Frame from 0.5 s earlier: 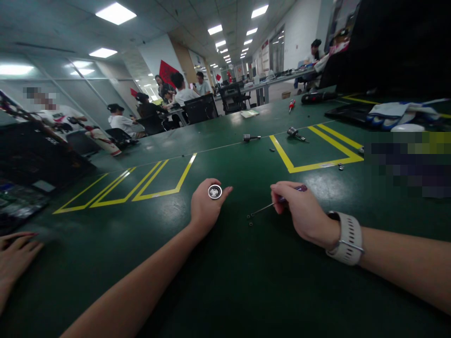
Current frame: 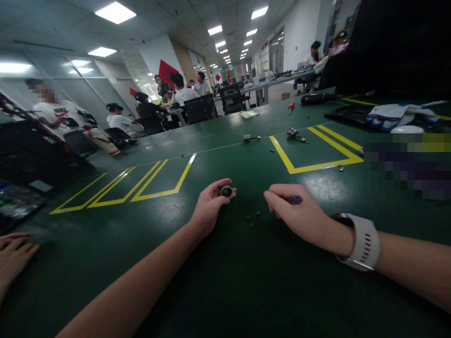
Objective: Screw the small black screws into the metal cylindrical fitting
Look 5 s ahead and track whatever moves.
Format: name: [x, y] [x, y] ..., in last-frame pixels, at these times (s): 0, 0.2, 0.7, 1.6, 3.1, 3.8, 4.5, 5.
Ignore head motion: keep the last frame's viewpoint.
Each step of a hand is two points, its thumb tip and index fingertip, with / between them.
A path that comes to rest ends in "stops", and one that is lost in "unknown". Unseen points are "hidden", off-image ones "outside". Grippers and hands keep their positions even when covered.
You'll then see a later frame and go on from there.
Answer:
metal cylindrical fitting: [226, 192] [230, 192] [232, 193] [233, 197] stops
purple-handled screwdriver: [283, 201] [280, 207] [263, 207] [260, 215] [277, 203] [271, 210] [275, 211] [272, 225]
left hand: [231, 199]/[231, 182] [234, 197]/[232, 182] stops
right hand: [265, 194]/[274, 214] [265, 196]/[272, 218] [253, 213]/[250, 214] [254, 219]/[249, 220] [264, 190]/[269, 209] [257, 207]/[261, 221] [258, 201]/[267, 224] [253, 220]/[265, 236]

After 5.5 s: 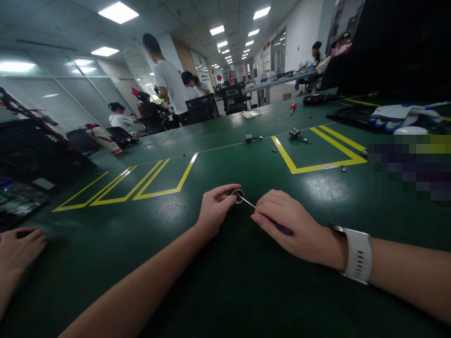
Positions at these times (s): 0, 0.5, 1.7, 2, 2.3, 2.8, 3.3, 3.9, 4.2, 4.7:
purple-handled screwdriver: [266, 215] [267, 218] [285, 214] [283, 232] [271, 218] [266, 219] [265, 223] [270, 218] [275, 210] [275, 212]
left hand: [240, 196]/[241, 186] [242, 196]/[243, 189] [234, 194]/[238, 185] [235, 193]/[238, 185] [239, 198]/[240, 185] [242, 200]/[240, 189] [241, 200]/[241, 191] [241, 201]/[241, 185] [240, 200]/[242, 183] [245, 202]/[234, 193]
right hand: [255, 220]/[257, 227] [253, 220]/[255, 226] [265, 199]/[281, 227] [264, 224]/[275, 244] [257, 218]/[259, 227] [253, 223]/[255, 227] [252, 226]/[253, 229] [257, 219]/[258, 226] [260, 208]/[263, 219] [262, 213]/[263, 218]

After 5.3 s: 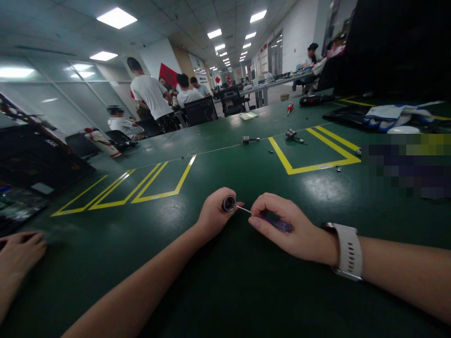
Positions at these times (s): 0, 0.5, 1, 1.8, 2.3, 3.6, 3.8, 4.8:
metal cylindrical fitting: [228, 204] [231, 210] [233, 210] [233, 211] [231, 207] [228, 204] [230, 208] [234, 213]
purple-handled screwdriver: [266, 219] [268, 207] [267, 212] [267, 204] [266, 205] [265, 203] [265, 209] [267, 207]
left hand: [240, 204]/[232, 206] [239, 206]/[236, 211] [238, 207]/[237, 211] [238, 208]/[238, 213] [240, 206]/[235, 210] [240, 206]/[234, 207] [239, 206]/[235, 209] [240, 208]/[237, 215]
right hand: [253, 222]/[254, 224] [253, 206]/[254, 216] [252, 212]/[251, 218] [253, 201]/[254, 211] [258, 197]/[259, 207] [258, 201]/[255, 207] [253, 211]/[249, 215] [256, 206]/[252, 217]

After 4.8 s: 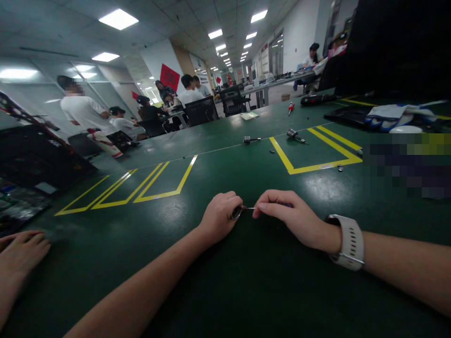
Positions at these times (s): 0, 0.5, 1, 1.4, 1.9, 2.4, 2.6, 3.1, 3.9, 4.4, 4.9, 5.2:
metal cylindrical fitting: [236, 212] [235, 211] [234, 210] [230, 205] [230, 205] [233, 209] [230, 207] [233, 209] [232, 209] [228, 203] [232, 209] [233, 208]
purple-handled screwdriver: [269, 207] [268, 207] [268, 205] [272, 202] [268, 206] [268, 204] [267, 203] [268, 204] [267, 205] [274, 201] stops
left hand: [241, 208]/[239, 214] [241, 207]/[239, 212] [243, 208]/[239, 213] [240, 205]/[236, 206] [241, 205]/[235, 202] [241, 207]/[238, 212] [242, 205]/[236, 210] [239, 205]/[237, 211] [240, 205]/[237, 212] [237, 201]/[233, 205] [244, 208]/[241, 209] [244, 209]/[243, 210]
right hand: [258, 206]/[255, 216] [258, 204]/[254, 215] [262, 201]/[259, 210] [266, 195]/[263, 206] [255, 204]/[250, 211] [257, 203]/[253, 213] [258, 199]/[254, 207] [257, 201]/[254, 209] [260, 201]/[258, 209] [266, 195]/[267, 206] [264, 194]/[265, 207] [265, 192]/[266, 204]

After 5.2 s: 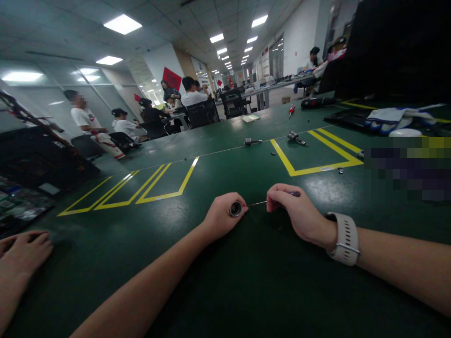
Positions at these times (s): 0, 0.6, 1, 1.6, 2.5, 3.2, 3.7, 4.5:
metal cylindrical fitting: [235, 208] [214, 193] [210, 193] [214, 195] [222, 210] [244, 223] [245, 225] [256, 241]
purple-handled screwdriver: [276, 198] [261, 201] [261, 240] [290, 239] [261, 224] [317, 200] [317, 201] [330, 263]
left hand: [246, 209]/[245, 210] [228, 187]/[220, 191] [223, 187]/[215, 192] [229, 190]/[220, 193] [228, 216]/[229, 201] [250, 229]/[248, 210] [252, 231]/[249, 212] [262, 249]/[262, 226]
right hand: [267, 192]/[268, 204] [250, 204]/[243, 202] [256, 250]/[242, 256] [285, 249]/[276, 259] [262, 235]/[255, 239] [299, 185]/[313, 205] [296, 192]/[305, 214] [293, 255]/[294, 270]

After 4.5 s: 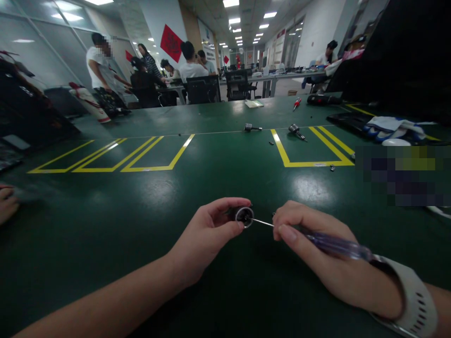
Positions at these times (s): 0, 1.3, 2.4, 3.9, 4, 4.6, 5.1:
purple-handled screwdriver: [314, 239] [310, 194] [316, 239] [309, 241] [305, 240] [301, 256] [306, 250]
left hand: [248, 225]/[251, 204] [246, 222]/[244, 204] [253, 221]/[248, 206] [253, 218]/[247, 202] stops
right hand: [280, 230]/[278, 244] [295, 180]/[300, 196] [288, 233]/[283, 246] [278, 235]/[271, 242] [279, 237]/[269, 240] [279, 251]/[270, 256] [278, 244]/[268, 247]

